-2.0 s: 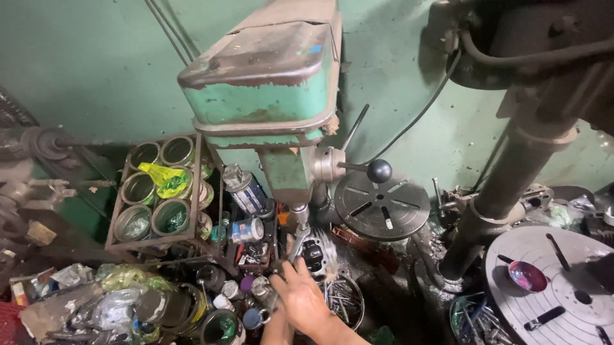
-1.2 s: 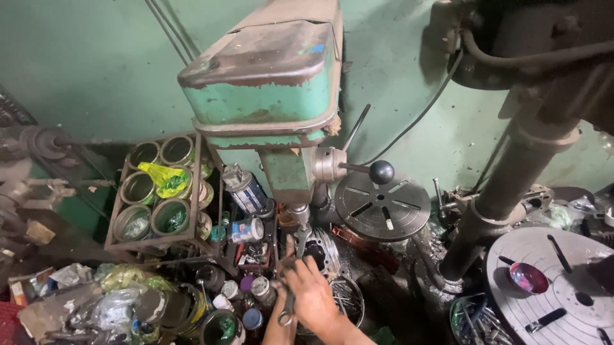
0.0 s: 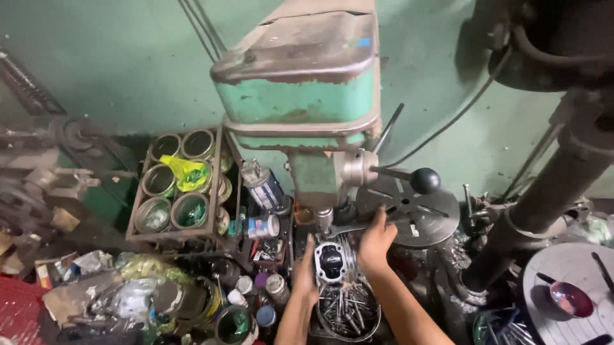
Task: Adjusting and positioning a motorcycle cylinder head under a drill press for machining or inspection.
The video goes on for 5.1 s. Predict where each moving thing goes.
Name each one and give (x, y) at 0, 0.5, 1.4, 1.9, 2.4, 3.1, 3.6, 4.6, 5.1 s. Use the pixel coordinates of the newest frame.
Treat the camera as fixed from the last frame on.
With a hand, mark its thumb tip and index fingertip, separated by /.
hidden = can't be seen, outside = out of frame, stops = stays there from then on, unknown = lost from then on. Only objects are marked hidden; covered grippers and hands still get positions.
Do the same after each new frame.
steel combination wrench: (359, 227) (357, 243) (310, 284) (353, 244) (361, 245) (358, 227) (398, 203) (414, 198) (414, 198)
left hand: (313, 236)/(327, 242) (311, 236)/(300, 257) (304, 258)/(322, 263) (310, 238)/(305, 256) (311, 235)/(313, 251) (310, 235)/(316, 248) (312, 237)/(309, 247) (302, 205)/(299, 210) (341, 221)/(335, 214)
right hand: (383, 203)/(382, 215) (372, 231)/(355, 240) (296, 267)/(304, 248) (363, 235)/(340, 240) (369, 227)/(347, 232) (372, 214)/(377, 224) (395, 198)/(387, 215) (343, 255)/(366, 251) (344, 251)/(364, 249)

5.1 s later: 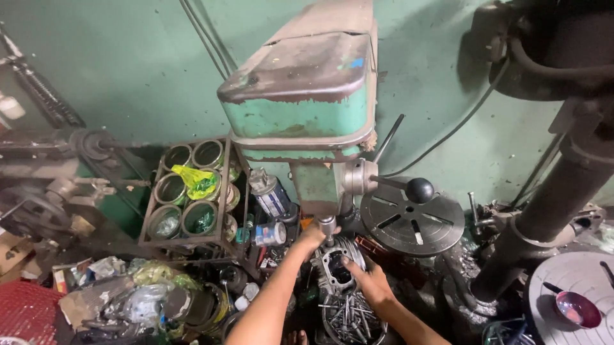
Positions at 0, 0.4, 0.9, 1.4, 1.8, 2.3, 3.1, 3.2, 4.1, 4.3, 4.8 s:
left hand: (342, 230)/(337, 223) (340, 229)/(336, 229) (339, 229)/(335, 226) (339, 228)/(333, 226) (339, 230)/(334, 232) (333, 232)/(327, 229) (324, 234)/(328, 235) (324, 233)/(329, 240) (334, 228)/(330, 232) (330, 228)/(331, 229) (335, 229)/(331, 236)
right hand: (343, 259)/(364, 257) (342, 259)/(364, 257) (342, 259)/(359, 256) (343, 259)/(356, 257) (343, 259)/(362, 257) (351, 257)/(372, 260) (356, 250)/(367, 252) stops

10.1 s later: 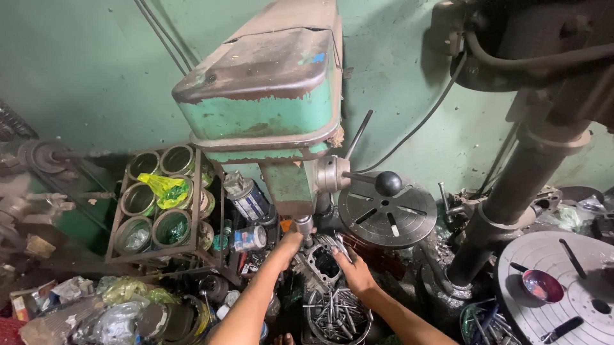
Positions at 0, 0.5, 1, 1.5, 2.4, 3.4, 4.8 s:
finned aluminum motorcycle cylinder head: (324, 263) (325, 262) (325, 263) (325, 264) (322, 263) (319, 267) (320, 308)
steel combination wrench: (388, 201) (388, 201) (388, 201) (388, 201) (388, 201) (378, 256) (320, 319)
left hand: (315, 228)/(312, 230) (316, 227)/(311, 233) (317, 227)/(309, 224) (243, 169)/(250, 180) (285, 256)/(299, 255) (291, 260)/(298, 269) (304, 301)/(309, 316)
right hand: (335, 249)/(340, 246) (335, 248)/(347, 247) (335, 248)/(341, 246) (337, 251)/(340, 248) (335, 243)/(353, 257) (371, 244)/(354, 254) (306, 282)/(304, 283)

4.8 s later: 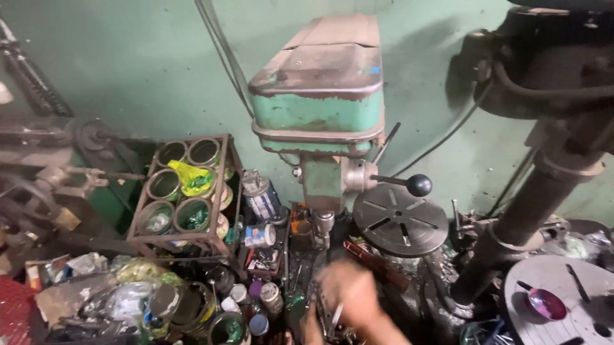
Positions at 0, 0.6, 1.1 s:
finned aluminum motorcycle cylinder head: (328, 309) (358, 316) (415, 287)
steel combination wrench: (338, 312) (412, 228) (427, 227)
left hand: (314, 299)/(316, 316) (335, 297)/(338, 299) (357, 291)/(358, 307)
right hand: (328, 275)/(326, 276) (395, 255)/(403, 239) (417, 278)/(422, 277)

